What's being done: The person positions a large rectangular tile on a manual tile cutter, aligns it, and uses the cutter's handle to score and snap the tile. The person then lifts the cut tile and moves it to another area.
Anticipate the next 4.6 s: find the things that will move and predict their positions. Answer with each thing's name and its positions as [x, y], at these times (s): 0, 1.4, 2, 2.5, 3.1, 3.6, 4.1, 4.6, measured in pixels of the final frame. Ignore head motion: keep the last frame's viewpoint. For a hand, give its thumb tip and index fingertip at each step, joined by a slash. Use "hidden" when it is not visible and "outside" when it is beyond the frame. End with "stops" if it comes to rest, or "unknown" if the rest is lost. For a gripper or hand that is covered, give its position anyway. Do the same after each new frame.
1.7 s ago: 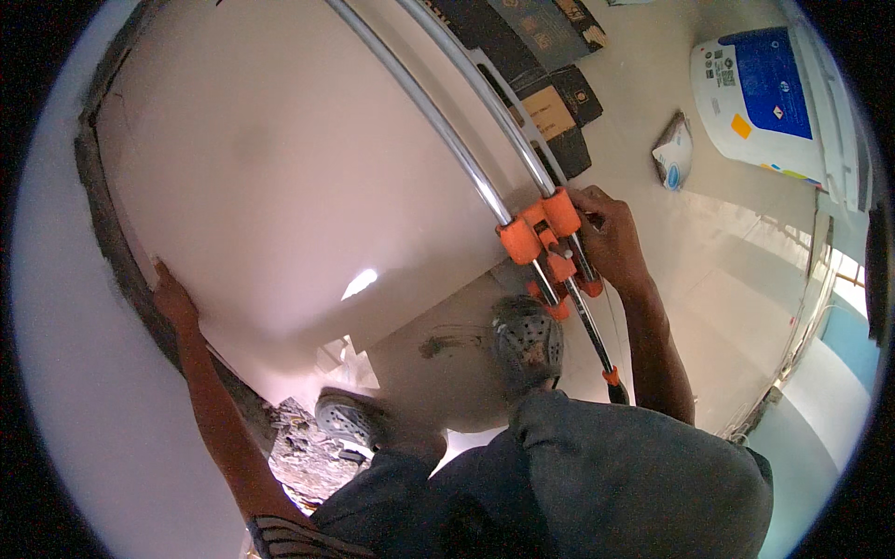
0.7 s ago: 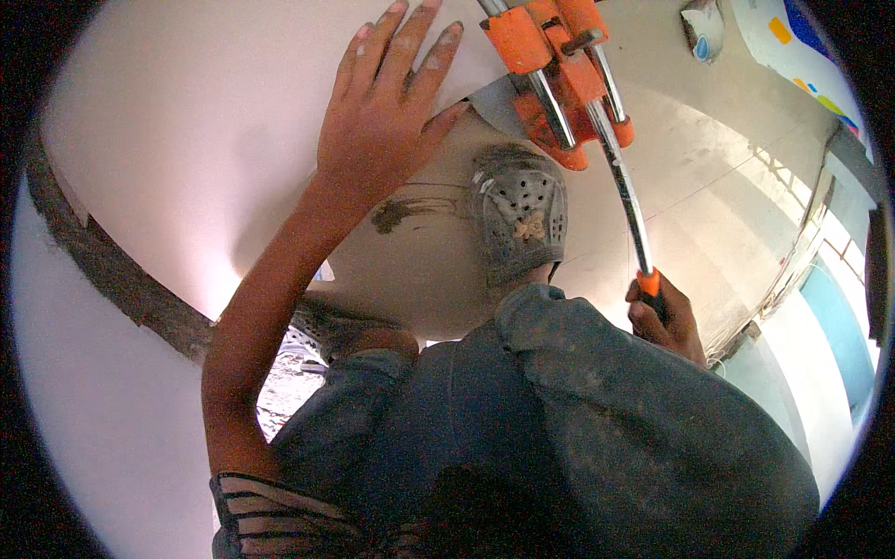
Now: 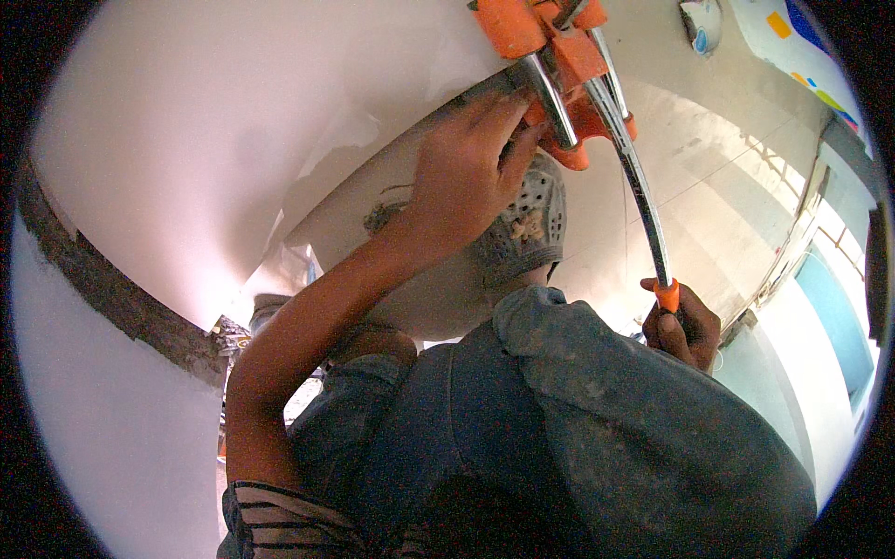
large beige tile: [238, 91] [238, 91] [238, 91] [238, 91] [238, 91] [238, 91] [172, 13] [185, 9]
orange tile cutter carriage with handle: [562, 35] [581, 29] [558, 46] [544, 58] [552, 50] [531, 83] [552, 66] [552, 66]
left hand: [538, 132]/[531, 102] [548, 133]/[541, 100] [535, 129]/[527, 91] [530, 131]/[513, 97] [536, 145]/[534, 109] [202, 154]/[204, 147] [104, 216]/[102, 240] [99, 212]/[117, 223]
right hand: [669, 312]/[651, 287] [663, 294]/[647, 256] [658, 294]/[643, 246] [649, 295]/[634, 246] [653, 302]/[641, 249] [618, 262]/[603, 240] [579, 64]/[570, 7] [571, 58]/[562, 4]

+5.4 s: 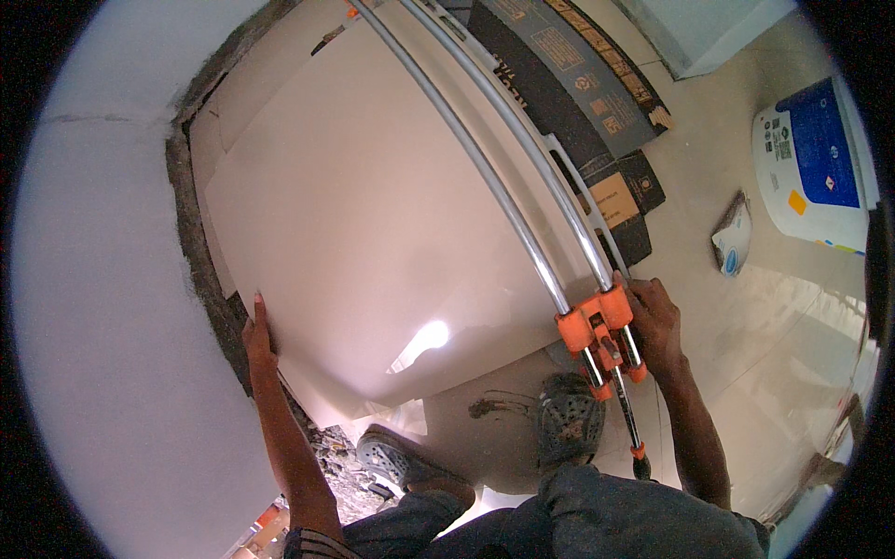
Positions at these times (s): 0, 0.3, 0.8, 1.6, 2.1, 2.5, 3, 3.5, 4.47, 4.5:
orange tile cutter carriage with handle: [600, 330] [600, 330] [617, 311] [617, 309] [620, 300] [631, 290] [606, 308] [574, 266] [425, 65] [422, 59]
left hand: [258, 297]/[264, 311] [258, 294]/[263, 306] [539, 375]/[541, 345] [608, 385]/[601, 371] [605, 368]/[605, 359] [612, 371]/[612, 362] [605, 369]/[605, 360] [588, 334]/[586, 319] [471, 111]/[472, 128] [468, 102]/[468, 120]
right hand: [623, 312]/[619, 276] [631, 313]/[627, 290] [644, 454]/[641, 453] [664, 473]/[653, 485] [660, 462]/[651, 470] [666, 462]/[655, 465] [662, 467]/[654, 452] [649, 445]/[647, 411] [531, 208]/[529, 162] [523, 193]/[522, 151]

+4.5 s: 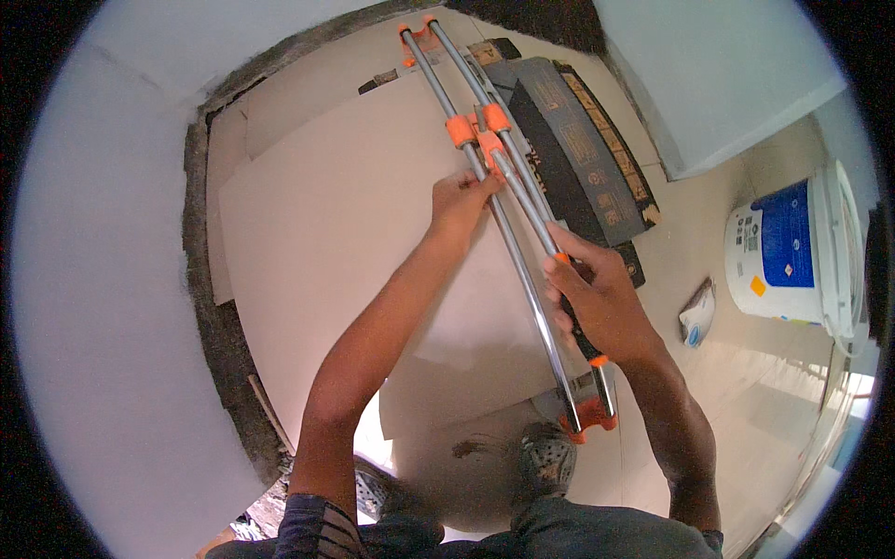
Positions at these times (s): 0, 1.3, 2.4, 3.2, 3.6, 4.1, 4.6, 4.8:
orange tile cutter carriage with handle: [482, 134] [426, 41] [429, 38] [428, 37] [428, 37] [430, 35] [451, 64] [465, 94]
left hand: [498, 176]/[493, 191] [456, 76]/[448, 77] [450, 76]/[445, 73] [446, 76]/[440, 72] [446, 74]/[440, 70] [449, 74]/[444, 72] [453, 101]/[459, 113] [459, 132]/[472, 143]
right hand: [549, 266]/[547, 231] [484, 90]/[488, 84] [474, 92]/[481, 80] [471, 93]/[470, 94] [470, 98]/[473, 88] [472, 83]/[477, 78] [489, 130]/[486, 124] [514, 179]/[508, 162]

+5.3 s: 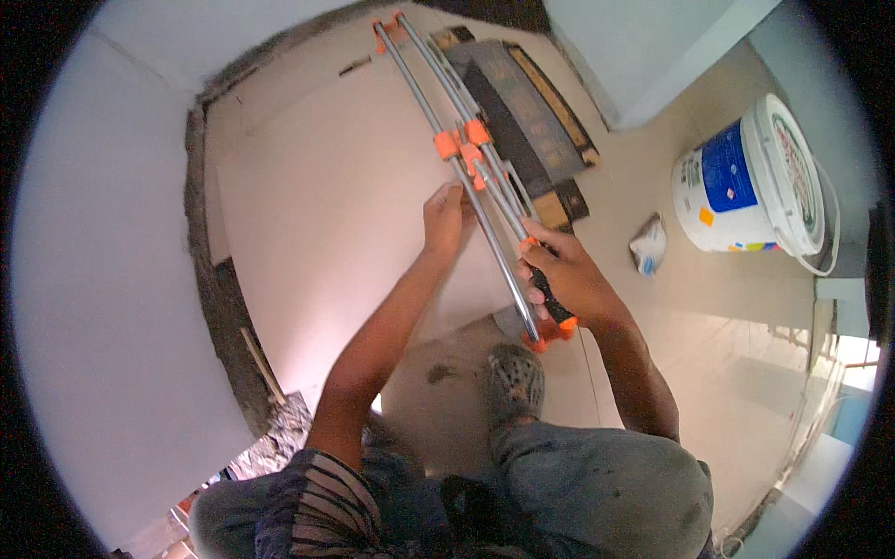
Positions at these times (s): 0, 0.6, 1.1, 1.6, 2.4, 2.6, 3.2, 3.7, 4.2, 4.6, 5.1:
orange tile cutter carriage with handle: [466, 147] [535, 271] [544, 280] [543, 284] [557, 298] [539, 257] [497, 175] [459, 114] [435, 79] [421, 59] [414, 48]
left hand: [462, 185]/[478, 193] [531, 317]/[533, 309] [544, 331]/[541, 328] [538, 330]/[538, 325] [357, 170]/[346, 160] [363, 171]/[353, 158] [375, 128]/[352, 103] stops
right hand: [528, 251]/[524, 224] [590, 400]/[592, 374] [586, 408]/[592, 389] [586, 432]/[595, 389] [579, 424]/[591, 373] [576, 399]/[582, 348] [540, 319]/[542, 256] [508, 241]/[509, 181] [486, 184]/[486, 134] [470, 154]/[472, 110] [462, 128]/[465, 93]

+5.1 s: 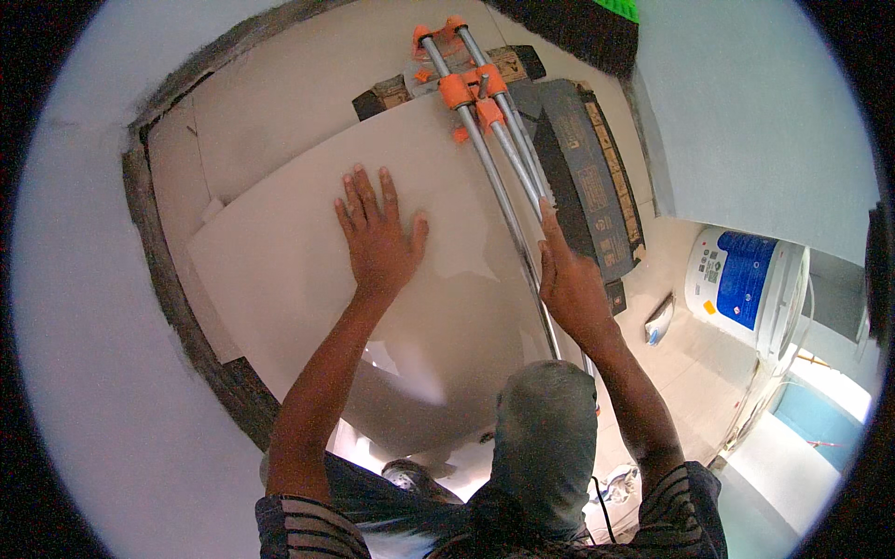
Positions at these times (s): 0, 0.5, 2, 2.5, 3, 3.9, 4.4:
orange tile cutter carriage with handle: [478, 96] [471, 84] [454, 47] [455, 49] [457, 51] [463, 51] [446, 58]
right hand: [544, 252]/[551, 201] [536, 236]/[546, 183] [525, 163]/[522, 124] [513, 187]/[525, 145] [513, 200]/[527, 211] [503, 180]/[508, 174] [485, 170]/[495, 160]

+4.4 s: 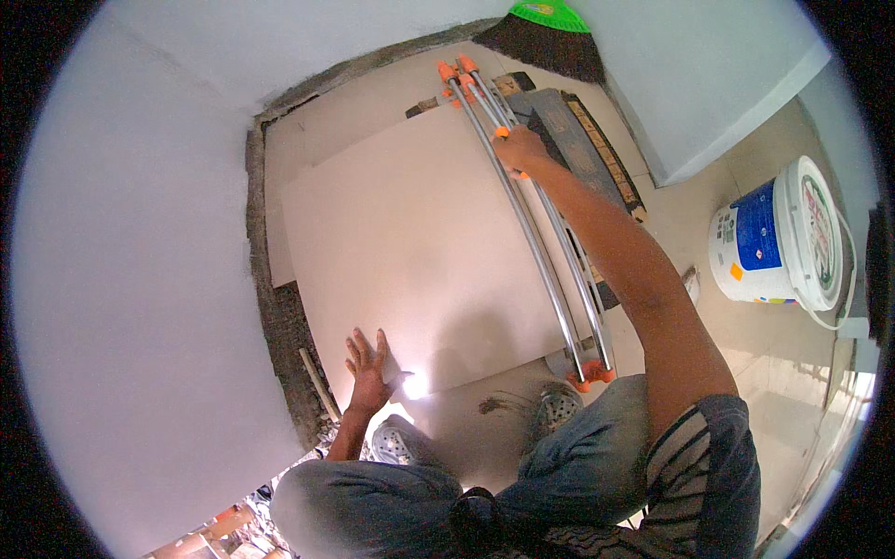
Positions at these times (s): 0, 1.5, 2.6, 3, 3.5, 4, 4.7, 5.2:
orange tile cutter carriage with handle: [463, 75] [588, 335] [591, 351] stops
narrow beige tile strip: hidden [554, 239] [546, 196] [549, 191] [563, 172] [573, 157] [576, 179] [576, 179]
left hand: [411, 380]/[379, 334] [405, 378]/[377, 331] [409, 378]/[376, 331] [408, 377]/[377, 331] [411, 377]/[379, 330] [409, 375]/[377, 333] [323, 314]/[315, 316] [320, 299]/[321, 318]
right hand: [493, 142]/[506, 144] [617, 462]/[630, 437] [575, 274]/[590, 248] [563, 272]/[587, 233] [581, 255]/[607, 233] [591, 231]/[614, 214] [581, 318]/[579, 332] [529, 351]/[535, 359]

